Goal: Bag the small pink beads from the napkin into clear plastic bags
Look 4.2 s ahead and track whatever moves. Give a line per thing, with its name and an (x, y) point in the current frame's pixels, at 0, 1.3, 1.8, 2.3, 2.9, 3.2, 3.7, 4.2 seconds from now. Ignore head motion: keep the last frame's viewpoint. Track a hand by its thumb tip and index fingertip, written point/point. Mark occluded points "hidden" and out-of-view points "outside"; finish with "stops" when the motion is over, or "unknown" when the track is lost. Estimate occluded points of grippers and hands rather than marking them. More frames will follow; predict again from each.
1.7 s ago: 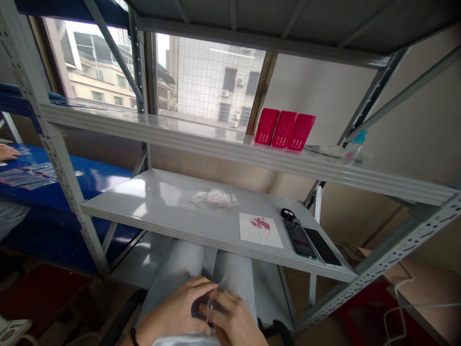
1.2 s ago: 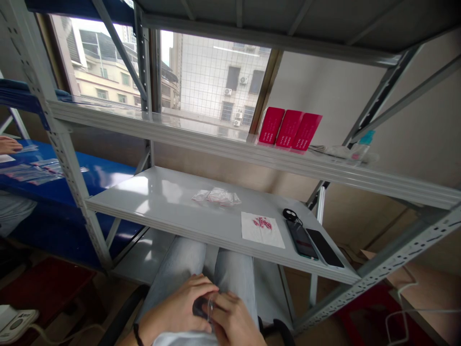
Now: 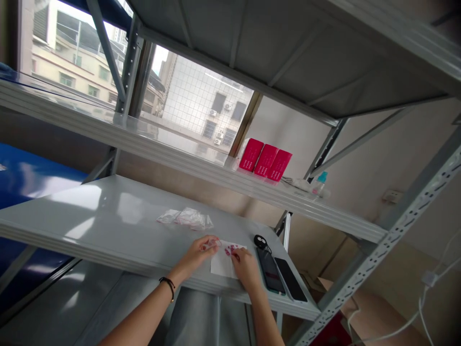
small clear zip bag: (210, 247) hidden (208, 246) (209, 245) (211, 248) (215, 248) (191, 309) outside
pinch of small pink beads: hidden hidden (226, 250) (227, 250) (221, 238) (213, 259) (186, 328) outside
right hand: (235, 255)/(231, 256) (232, 250)/(228, 250) (230, 251)/(226, 253) (231, 249)/(228, 252) (223, 239)/(220, 240) (228, 240)/(222, 237) (206, 296)/(204, 300) outside

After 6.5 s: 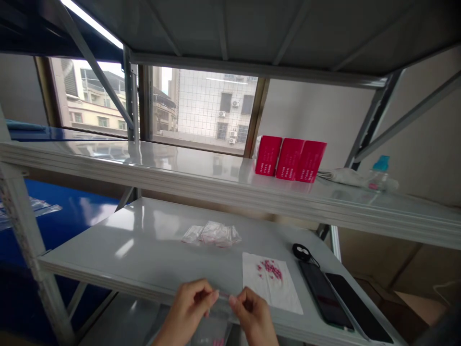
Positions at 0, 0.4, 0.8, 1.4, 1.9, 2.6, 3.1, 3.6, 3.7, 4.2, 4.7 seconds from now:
small clear zip bag: (218, 321) (217, 279) (219, 289) stops
small clear zip bag: (192, 235) (192, 235) (191, 236) (195, 296) outside outside (204, 260) (205, 264) stops
pinch of small pink beads: (217, 341) (219, 321) (220, 303) stops
left hand: (217, 292)/(208, 311) (219, 261)/(216, 271) (183, 246)/(191, 237) (183, 314)/(198, 311) outside outside/(208, 333) (212, 263)/(214, 251) (213, 268)/(216, 255) (214, 271)/(217, 257) (214, 274)/(221, 259) (211, 268)/(217, 259)
right hand: (232, 298)/(232, 309) (228, 303)/(228, 284) unknown

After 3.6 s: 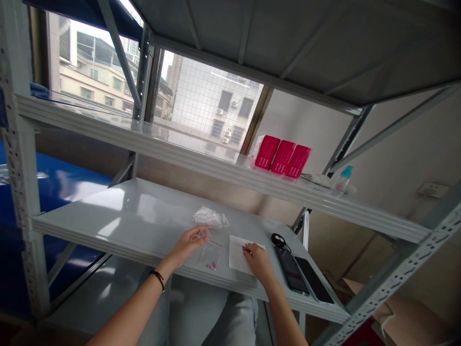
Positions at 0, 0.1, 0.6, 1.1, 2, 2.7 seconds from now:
right hand: (248, 252)/(243, 252) (247, 252)/(242, 254) (208, 236)/(204, 237) (247, 247)/(244, 249) (246, 243)/(241, 246) (212, 232)/(203, 230)

